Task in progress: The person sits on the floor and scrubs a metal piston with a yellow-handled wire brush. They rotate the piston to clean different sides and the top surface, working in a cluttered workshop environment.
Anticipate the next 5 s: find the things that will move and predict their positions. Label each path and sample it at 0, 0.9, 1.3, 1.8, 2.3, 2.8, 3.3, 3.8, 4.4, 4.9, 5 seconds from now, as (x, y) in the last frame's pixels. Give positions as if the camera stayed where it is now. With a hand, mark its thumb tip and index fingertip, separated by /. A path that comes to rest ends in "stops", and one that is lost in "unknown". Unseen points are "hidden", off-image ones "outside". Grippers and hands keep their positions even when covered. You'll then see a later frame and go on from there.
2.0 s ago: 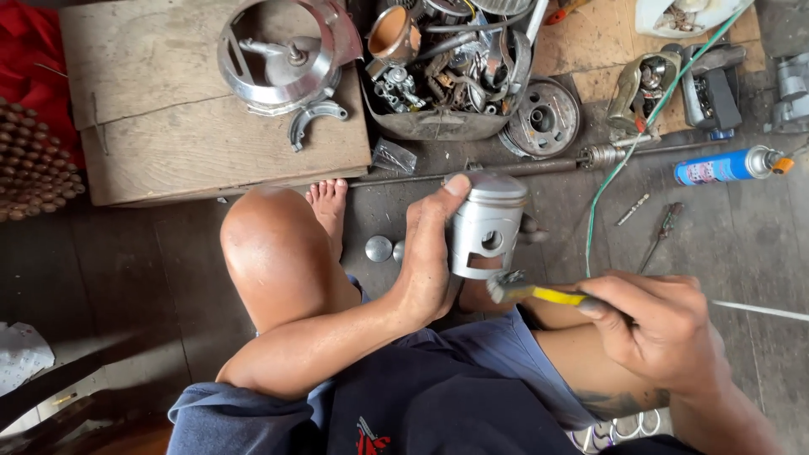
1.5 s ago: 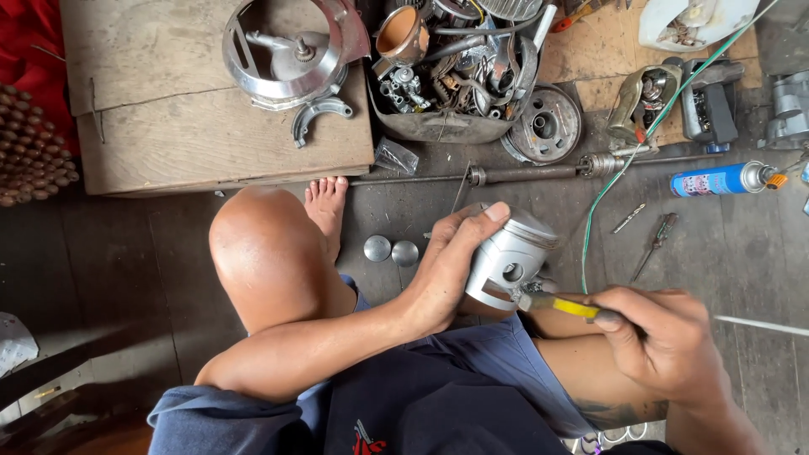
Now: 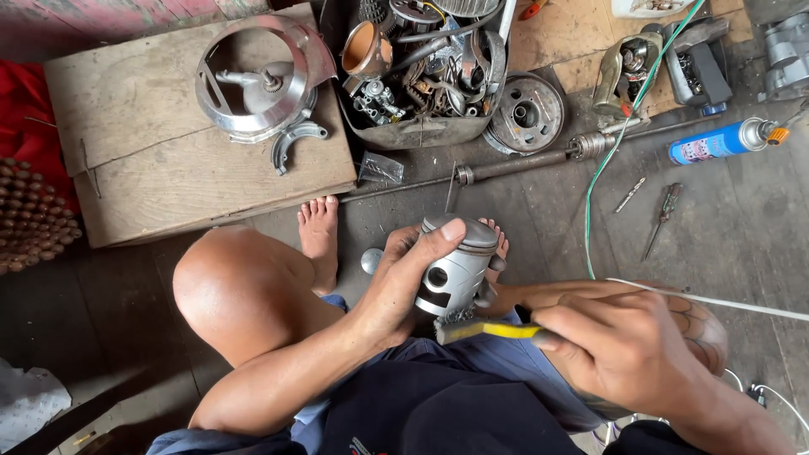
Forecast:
silver metal piston: (454, 267) (449, 268) (450, 268) (451, 266) (452, 270) (455, 279) (463, 285) (462, 284) (470, 291) stops
yellow-handled wire brush: (508, 330) (532, 304) (515, 331) (539, 303) (534, 314) (521, 323) (550, 297) (543, 308) (550, 328) (555, 311) (548, 327)
left hand: (461, 225)/(495, 243) (451, 225)/(483, 252) (450, 228)/(486, 250) (446, 222)/(474, 250) (442, 226)/(482, 247) (447, 240)/(490, 271) (463, 237)/(504, 282) (460, 234)/(486, 240) (450, 234)/(484, 222) (465, 238)/(495, 241) (464, 234)/(491, 249)
right hand: (532, 329)/(535, 324) (571, 305)/(548, 313) (546, 326)/(525, 318) (584, 296)/(555, 294) (564, 310)/(545, 305) (549, 327)/(556, 318) (583, 295)/(573, 291) (619, 319)/(551, 304) (592, 325)/(582, 321) (587, 316)/(583, 306) (582, 327)/(573, 319)

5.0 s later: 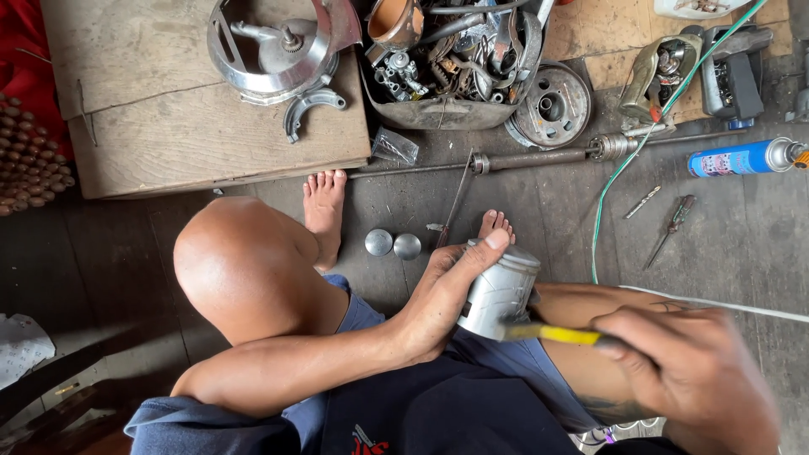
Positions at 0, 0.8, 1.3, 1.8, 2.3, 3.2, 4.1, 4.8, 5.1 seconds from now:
silver metal piston: (498, 291) (497, 298) (499, 307) (499, 308) (495, 297) (508, 283) (515, 271) (515, 270) (514, 276)
yellow-handled wire brush: (570, 335) (578, 336) (584, 341) (602, 321) (565, 352) (593, 317) (581, 311) (596, 302) (626, 304)
left hand: (501, 232)/(524, 250) (497, 237)/(522, 260) (497, 246)/(528, 243) (498, 246)/(528, 233) (495, 233)/(532, 287) (494, 236)/(531, 254) (494, 230)/(525, 226) (488, 224)/(521, 228) (476, 225)/(533, 238)
right hand: (607, 340)/(597, 330) (636, 345)/(611, 331) (647, 346)/(617, 332) (645, 332)/(631, 317) (605, 352)/(602, 354) (634, 322)/(632, 317) (619, 321)/(617, 317) (653, 315)/(627, 313) (659, 312)/(646, 303)

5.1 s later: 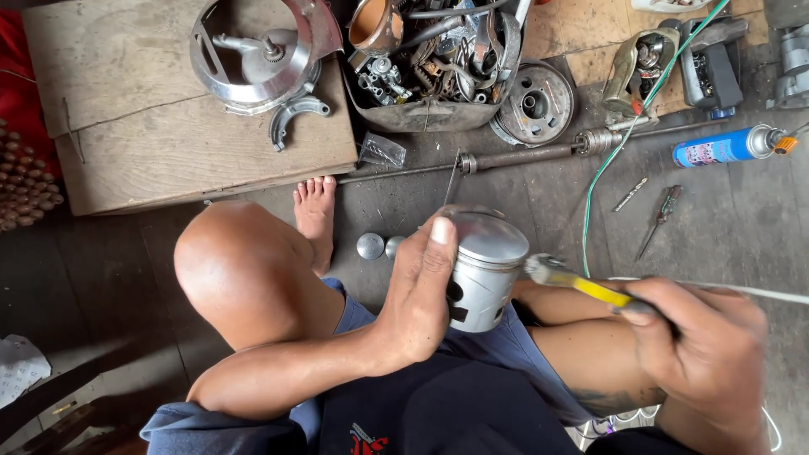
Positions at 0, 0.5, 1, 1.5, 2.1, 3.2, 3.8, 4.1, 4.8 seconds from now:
silver metal piston: (484, 269) (468, 272) (472, 270) (476, 267) (479, 267) (467, 261) (462, 251) (453, 259) (465, 266)
yellow-handled wire brush: (602, 292) (580, 276) (577, 271) (577, 268) (549, 272) (559, 261) (622, 243) (584, 249) (579, 252)
left hand: (441, 221)/(503, 231) (420, 205)/(492, 239) (426, 204)/(478, 239) (431, 201)/(473, 235) (440, 204)/(462, 270) (423, 198)/(436, 260) (414, 182)/(469, 222) (418, 177)/(504, 228) (426, 188)/(518, 255)
right hand: (633, 298)/(621, 290) (619, 279)/(610, 286) (612, 277)/(606, 278) (612, 274)/(609, 272) (577, 277)/(583, 277) (590, 270)/(592, 274) (649, 266)/(628, 274) (608, 266)/(595, 278) (602, 269)/(597, 260)

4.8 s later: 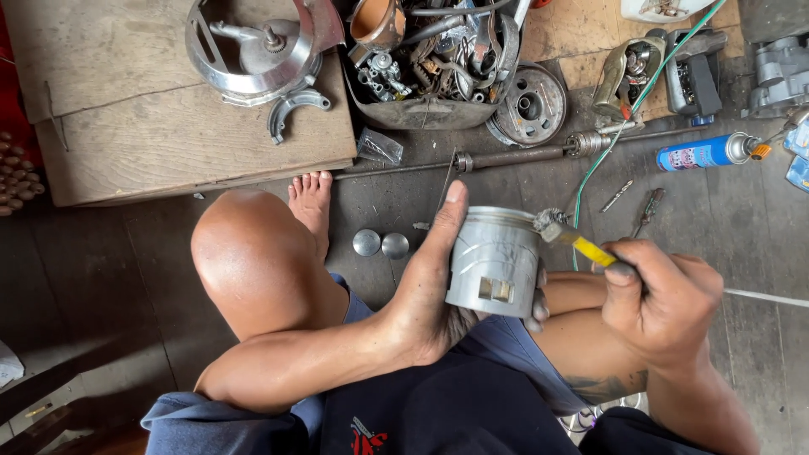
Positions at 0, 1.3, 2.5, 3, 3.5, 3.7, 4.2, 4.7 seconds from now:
silver metal piston: (493, 262) (480, 260) (499, 255) (481, 230) (482, 245) (481, 250) (485, 256) (488, 253)
yellow-handled wire brush: (593, 252) (578, 257) (570, 255) (609, 240) (595, 245) (596, 250) stops
left hand: (456, 184)/(545, 252) (424, 183)/(524, 239) (477, 189)/(520, 227) (433, 166)/(525, 203) (421, 166)/(536, 213) (437, 170)/(530, 225) (434, 171)/(536, 233) (432, 174)/(534, 231)
right hand: (618, 268)/(608, 260) (600, 273)/(588, 264) (602, 263)/(601, 268) (635, 262)/(611, 270) (623, 263)/(609, 271) (622, 270)/(605, 270) (620, 268)/(610, 261) (621, 267)/(615, 260)

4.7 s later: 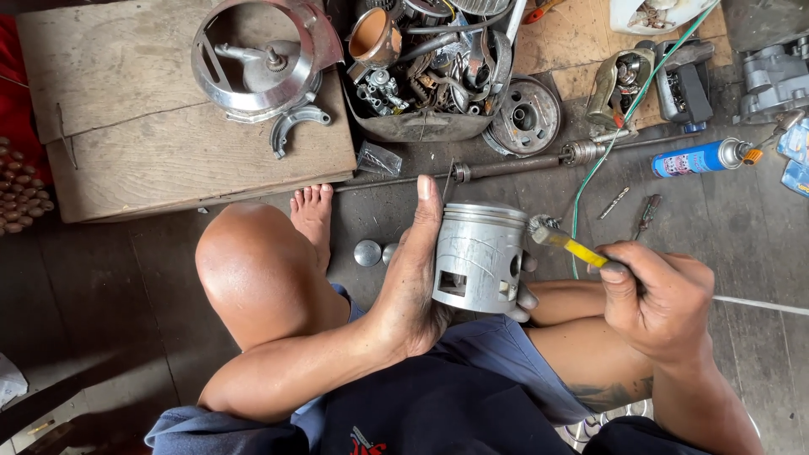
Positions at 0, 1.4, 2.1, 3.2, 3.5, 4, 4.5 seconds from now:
yellow-handled wire brush: (584, 253) (580, 267) (582, 269) (573, 253) (569, 251) (570, 242) (587, 266)
left hand: (422, 181)/(523, 234) (475, 213)/(499, 226) (464, 200)/(492, 230) (469, 202)/(471, 226) (467, 200)/(471, 218) (467, 209)/(468, 217) (486, 225)/(514, 231)
right hand: (610, 267)/(605, 261) (606, 279)/(600, 268) (610, 279)/(595, 287) (602, 265)/(598, 267) (593, 267)/(588, 268) (601, 254)/(596, 260) (615, 278)/(599, 277)

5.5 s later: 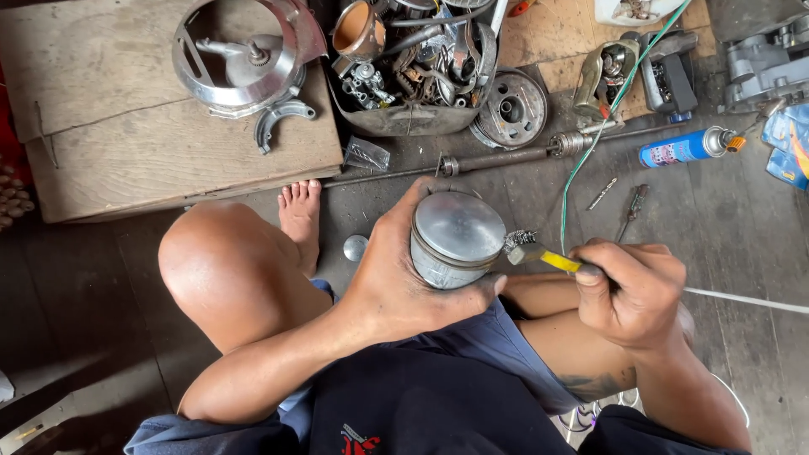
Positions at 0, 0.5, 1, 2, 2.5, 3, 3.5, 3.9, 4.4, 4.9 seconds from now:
silver metal piston: (456, 239) (474, 243) (464, 237) (456, 240) (452, 239) (452, 252) (457, 256) (453, 228) (464, 225) (443, 209)
yellow-handled wire brush: (561, 262) (539, 289) (549, 273) (563, 230) (550, 255) (547, 273) (552, 273) (601, 241) (551, 265) (555, 240)
left hand: (501, 279)/(474, 206) (504, 283)/(480, 211) (502, 271)/(470, 195) (495, 276)/(476, 201) (489, 281)/(468, 197) (488, 301)/(479, 207) (491, 306)/(486, 213) (501, 267)/(467, 196) (487, 262)/(435, 165) (464, 245)/(404, 157)
right hand: (585, 270)/(579, 258) (564, 294)/(562, 275) (576, 278)/(573, 263) (590, 237)/(589, 243) (571, 260)/(568, 253) (573, 273)/(561, 263) (574, 279)/(560, 264) (625, 254)/(605, 246) (576, 275)/(571, 262) (582, 245)/(574, 246)

